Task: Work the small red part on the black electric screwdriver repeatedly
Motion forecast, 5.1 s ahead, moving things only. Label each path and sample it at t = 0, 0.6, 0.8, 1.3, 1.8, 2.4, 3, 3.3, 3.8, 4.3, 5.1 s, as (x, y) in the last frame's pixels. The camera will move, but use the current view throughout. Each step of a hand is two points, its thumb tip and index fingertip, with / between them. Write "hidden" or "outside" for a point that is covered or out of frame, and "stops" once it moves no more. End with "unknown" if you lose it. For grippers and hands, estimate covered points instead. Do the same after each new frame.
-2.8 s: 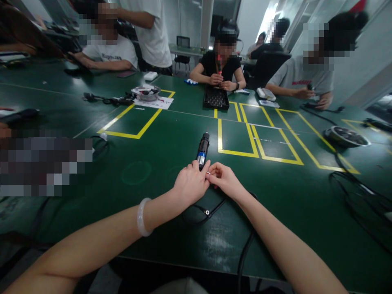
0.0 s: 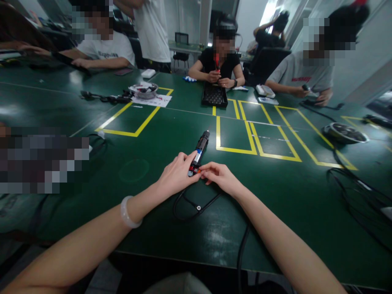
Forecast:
black corded electric screwdriver: (199, 153) (178, 141) (161, 132) (139, 120) (140, 119) (163, 137) (197, 151) stops
small red plug part: (197, 171) (173, 157) (158, 146) (139, 131) (141, 132) (168, 151) (202, 170) (204, 171) (209, 166) (207, 167) (203, 171)
left hand: (200, 174)/(197, 153) (177, 159)/(174, 141) (161, 147)/(157, 132) (144, 132)/(135, 124) (144, 133)/(135, 121) (171, 152)/(166, 140) (201, 175)/(202, 160) (202, 176)/(202, 159) (198, 174)/(196, 154) stops
right hand: (202, 174)/(200, 171) (218, 161)/(215, 160) (216, 162)/(214, 161) (215, 163)/(212, 163) (214, 164)/(212, 164) (210, 166)/(206, 166) (199, 174)/(202, 171) (203, 173)/(205, 172) (210, 165)/(211, 164) (207, 167)/(207, 166) (203, 172)/(205, 170)

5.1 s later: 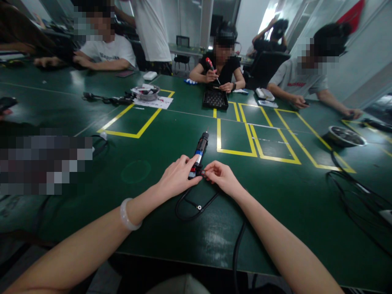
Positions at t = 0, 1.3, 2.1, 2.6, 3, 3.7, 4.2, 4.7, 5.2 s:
black corded electric screwdriver: (199, 154) (200, 153) (200, 153) (187, 146) (157, 133) (134, 121) (139, 125) (176, 142) (198, 152)
small red plug part: (205, 172) (202, 172) (199, 171) (183, 163) (156, 144) (135, 133) (142, 136) (179, 159) (204, 171)
left hand: (199, 177)/(199, 156) (200, 177)/(199, 156) (202, 174)/(199, 154) (187, 165)/(185, 145) (160, 145)/(155, 131) (142, 131)/(134, 124) (145, 135)/(139, 128) (182, 159)/(177, 147) (202, 174)/(203, 161)
right hand: (205, 174)/(206, 172) (202, 173)/(203, 173) (203, 173)/(202, 173) (218, 163)/(215, 165) (217, 165)/(214, 167) (215, 167)/(212, 169) (213, 167)/(211, 169) (207, 172)/(204, 172) (202, 174)/(203, 173)

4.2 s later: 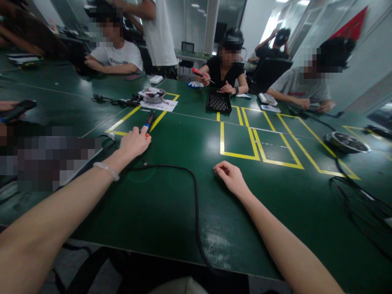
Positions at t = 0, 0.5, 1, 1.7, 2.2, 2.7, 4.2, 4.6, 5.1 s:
black corded electric screwdriver: (146, 127) (181, 143) (202, 154) (203, 155) (203, 155) (202, 155) (184, 143) (158, 127) (146, 120)
small red plug part: (148, 137) (184, 160) (208, 173) (212, 171) (207, 173) (205, 172) (181, 155) (157, 137) (146, 131)
left hand: (152, 136)/(145, 129) (186, 160)/(182, 148) (206, 175)/(206, 163) (202, 177)/(204, 158) (202, 178)/(204, 159) (202, 178)/(203, 158) (185, 158)/(182, 141) (162, 139)/(157, 128) (150, 133)/(141, 123)
right hand: (217, 168)/(215, 170) (211, 174)/(208, 174) (206, 175)/(207, 174) (211, 172)/(214, 171) (207, 173)/(208, 173) (206, 173)/(207, 173) (218, 169)/(214, 164) (220, 169)/(215, 165) (219, 170)/(214, 167)

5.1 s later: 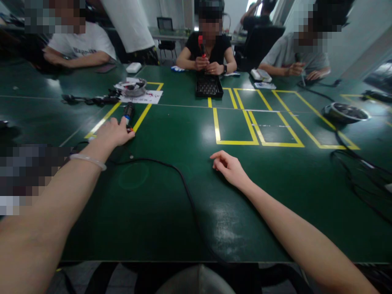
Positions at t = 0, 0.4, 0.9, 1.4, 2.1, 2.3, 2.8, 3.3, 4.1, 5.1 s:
black corded electric screwdriver: (127, 118) (127, 118) (155, 133) (198, 148) (202, 150) (202, 150) (202, 150) (201, 150) (150, 128) (127, 120)
small red plug part: (130, 130) (130, 128) (161, 147) (205, 166) (206, 170) (206, 171) (204, 170) (203, 170) (152, 141) (135, 129)
left hand: (136, 132)/(123, 121) (136, 132)/(125, 120) (166, 148)/(162, 135) (205, 170)/(205, 155) (202, 177)/(202, 152) (202, 177)/(202, 152) (202, 176)/(201, 152) (203, 173)/(201, 151) (157, 142)/(147, 128) (144, 127)/(135, 126)
right hand: (216, 162)/(211, 160) (216, 163)/(210, 161) (210, 164)/(205, 162) (202, 170)/(204, 165) (206, 173)/(209, 168) (205, 173)/(209, 170) (203, 174)/(206, 169) (210, 175)/(202, 167) (222, 157)/(218, 155) (219, 159)/(215, 160)

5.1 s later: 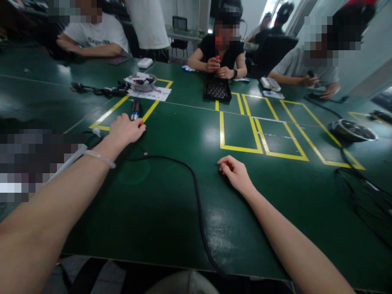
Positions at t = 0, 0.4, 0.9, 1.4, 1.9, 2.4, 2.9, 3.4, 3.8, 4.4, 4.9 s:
black corded electric screwdriver: (135, 114) (159, 129) (204, 151) (205, 155) (205, 154) (206, 154) (205, 153) (205, 153) (202, 151) (146, 122) (128, 112)
small red plug part: (141, 124) (165, 142) (188, 154) (216, 170) (216, 172) (213, 173) (210, 173) (208, 173) (199, 170) (146, 135) (131, 124)
left hand: (150, 123)/(141, 121) (169, 142)/(166, 136) (210, 171)/(207, 163) (210, 181)/(210, 160) (210, 183)/(209, 161) (210, 183)/(209, 160) (210, 182)/(209, 161) (210, 179)/(208, 159) (202, 172)/(203, 154) (152, 136)/(146, 124) (138, 124)/(131, 115)
right hand: (222, 164)/(218, 165) (220, 164)/(215, 164) (209, 171)/(210, 170) (219, 172)/(217, 168) (217, 173)/(218, 170) (214, 175)/(214, 172) (211, 174)/(215, 172) (214, 174)/(210, 172) (216, 173)/(210, 166) (222, 165)/(218, 165) (221, 166)/(216, 167)

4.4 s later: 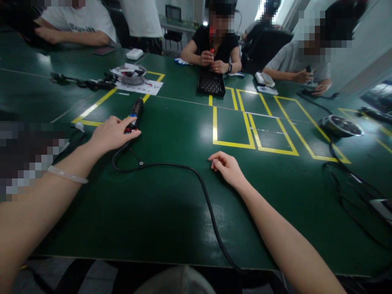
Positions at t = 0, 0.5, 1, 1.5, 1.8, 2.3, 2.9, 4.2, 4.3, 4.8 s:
black corded electric screwdriver: (134, 117) (114, 106) (123, 113) (166, 135) (193, 147) stops
small red plug part: (135, 130) (119, 119) (129, 125) (171, 151) (197, 169) (205, 167) (200, 169) (196, 170) stops
left hand: (141, 131)/(135, 118) (125, 118)/(118, 109) (137, 125)/(131, 119) (175, 153)/(173, 144) (198, 169)/(197, 158) (193, 178)/(196, 155) stops
right hand: (213, 161)/(209, 161) (212, 161)/(208, 162) (211, 163)/(207, 163) (204, 165)/(200, 164) (195, 169)/(198, 167) (203, 171)/(208, 167) (200, 173)/(202, 170) (199, 173)/(198, 172) (198, 173)/(196, 174) (199, 175)/(192, 170)

